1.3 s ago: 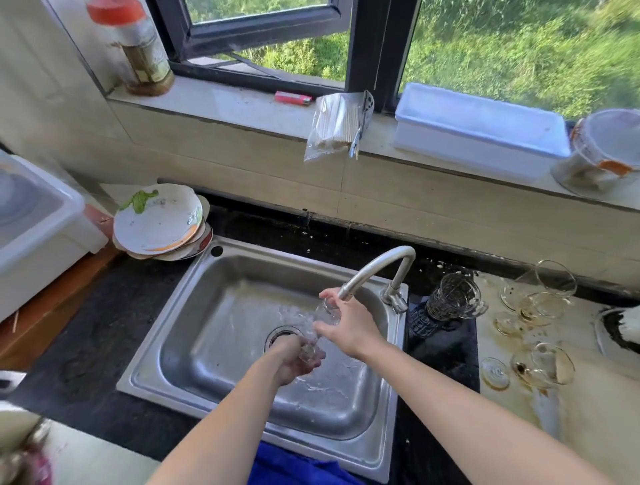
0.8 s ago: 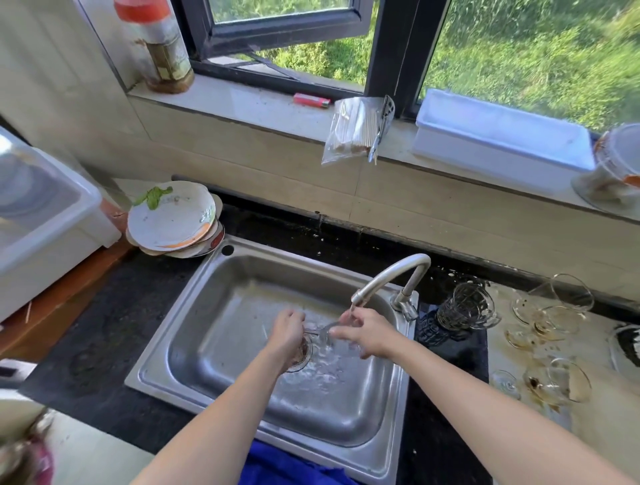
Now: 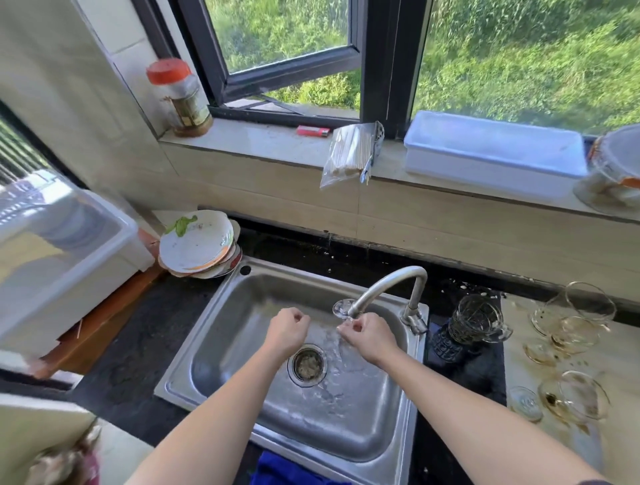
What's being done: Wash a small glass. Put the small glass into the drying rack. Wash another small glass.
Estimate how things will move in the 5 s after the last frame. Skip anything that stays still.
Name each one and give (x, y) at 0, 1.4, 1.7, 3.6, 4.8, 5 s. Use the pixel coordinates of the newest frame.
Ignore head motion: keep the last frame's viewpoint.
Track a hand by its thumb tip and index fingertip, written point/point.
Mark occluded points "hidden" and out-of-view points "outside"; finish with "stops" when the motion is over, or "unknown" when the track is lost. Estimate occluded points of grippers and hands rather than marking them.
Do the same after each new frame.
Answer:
left hand: (306, 318)/(309, 326) outside unknown

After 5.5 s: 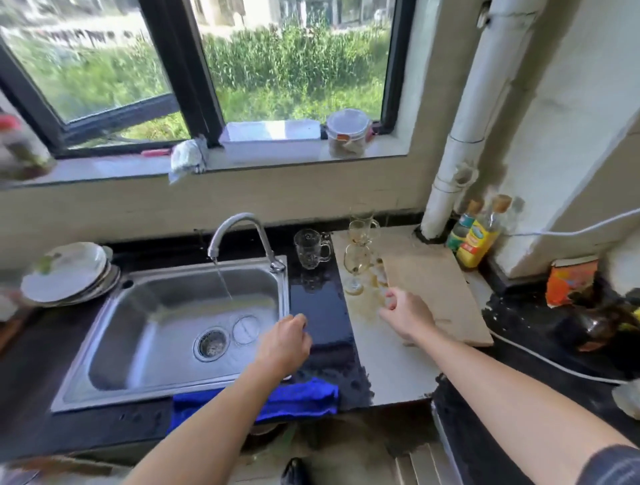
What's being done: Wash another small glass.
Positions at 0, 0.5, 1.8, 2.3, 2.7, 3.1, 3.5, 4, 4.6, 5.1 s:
clear wine glass: (356, 263) (352, 259) (219, 292) (210, 291) (216, 287) (217, 287) (217, 287) (213, 283) (219, 281) (222, 280)
left hand: (305, 329)/(302, 328) (267, 300)/(266, 302) (202, 313)/(206, 318) (194, 312)/(196, 311) (199, 307)/(199, 303) (201, 309)/(202, 305) (201, 307)/(204, 308) (176, 284)/(178, 282) (200, 294)/(201, 295) (203, 279)/(206, 284)
right hand: (378, 309)/(384, 294) (340, 266)/(357, 241) (200, 286)/(209, 266) (191, 276)/(207, 267) (195, 273)/(214, 265) (195, 273)/(212, 268) (194, 278)/(207, 266) (208, 277)/(220, 271) (212, 272)/(212, 274) (213, 284)/(206, 277)

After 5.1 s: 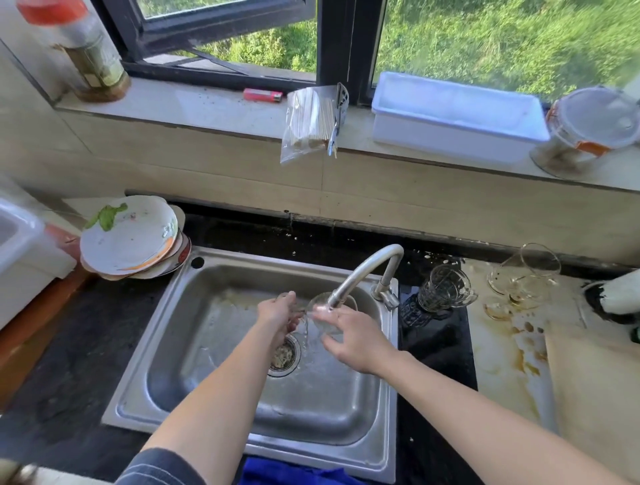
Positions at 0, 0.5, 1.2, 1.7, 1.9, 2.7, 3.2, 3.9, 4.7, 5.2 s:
clear wine glass: (322, 311) (309, 314) (310, 315) (308, 316) (314, 301) (316, 315) (314, 312) (317, 316) (317, 316) (304, 315)
left hand: (295, 296)/(296, 302) (281, 293)/(283, 303) (281, 305)/(280, 309) (289, 301)/(285, 309) (285, 300)/(285, 304) (288, 312)/(289, 317) (294, 319)/(294, 335) (292, 328)/(291, 344) (278, 316)/(277, 319) (275, 302)/(271, 300)
right hand: (321, 335)/(310, 315) (336, 333)/(328, 321) (306, 334)/(305, 337) (305, 343)/(306, 338) (304, 313)/(303, 323) (305, 332)/(305, 342) (313, 340)/(310, 326) (310, 341)/(310, 320) (320, 302)/(328, 301) (302, 300)/(308, 320)

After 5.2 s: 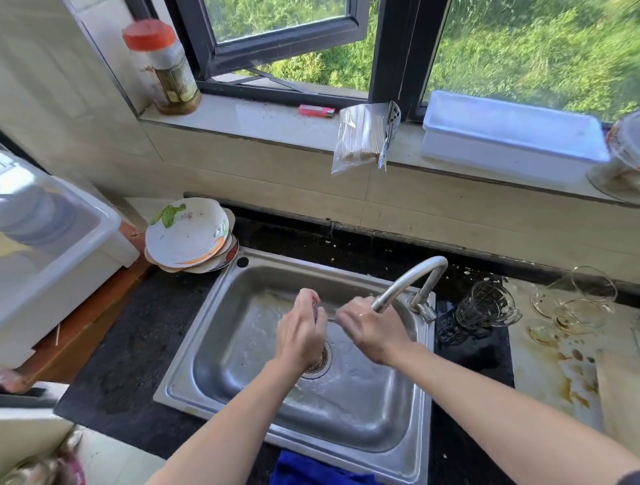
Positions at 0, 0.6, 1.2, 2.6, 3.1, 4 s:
clear wine glass: (345, 318) (353, 308) (355, 306) (357, 319) (388, 320) (411, 341)
left hand: (319, 303)/(315, 301) (309, 322)/(312, 328) (332, 333)/(330, 344) (312, 329)/(312, 333) (373, 316)/(369, 321) (364, 302)/(374, 301)
right hand: (344, 304)/(347, 323) (371, 281)/(358, 295) (359, 296)/(375, 290) (368, 292)/(357, 313) (382, 338)/(396, 302) (411, 318)/(408, 330)

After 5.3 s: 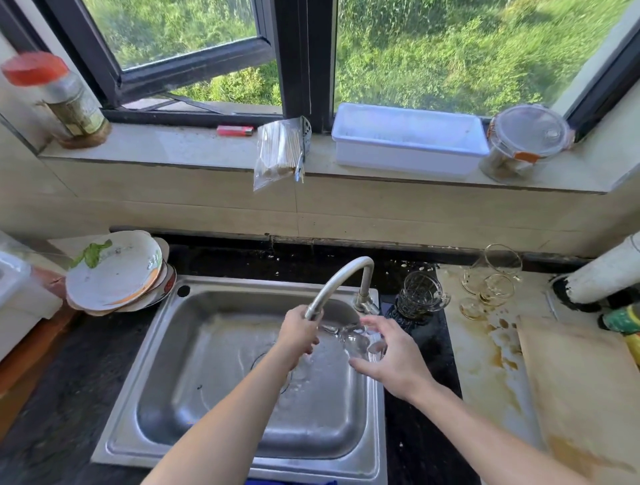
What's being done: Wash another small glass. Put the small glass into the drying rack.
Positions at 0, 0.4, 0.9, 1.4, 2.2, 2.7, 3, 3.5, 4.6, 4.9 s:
clear wine glass: (351, 339) (356, 344) (359, 349) (333, 341) (331, 347) (611, 469) outside hidden hidden hidden
left hand: (316, 312)/(317, 321) (321, 326)/(324, 320) (323, 310)/(333, 303) (313, 315)/(323, 315) (285, 339)/(288, 340) (475, 393)/(470, 398) outside unknown
right hand: (348, 363)/(356, 319) (355, 366)/(355, 322) (352, 384)/(358, 338) (325, 359)/(329, 343) (322, 328)/(323, 335) (621, 451)/(596, 466) outside unknown

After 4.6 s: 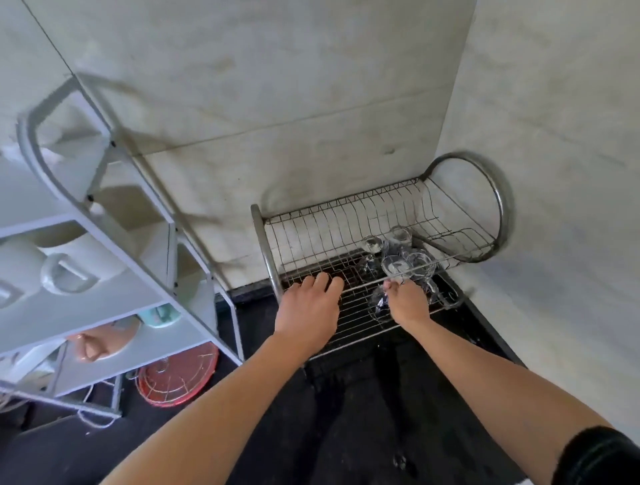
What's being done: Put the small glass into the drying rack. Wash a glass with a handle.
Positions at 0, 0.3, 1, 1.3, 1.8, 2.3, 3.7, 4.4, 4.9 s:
clear wine glass: (387, 288) (385, 273) (384, 278) (384, 278) hidden hidden hidden hidden hidden
left hand: (332, 296)/(335, 284) (325, 314)/(332, 300) (285, 356)/(291, 339) outside outside unknown
right hand: (391, 282)/(387, 296) (387, 281)/(390, 283) (355, 322)/(357, 319) (196, 435)/(203, 427) outside unknown

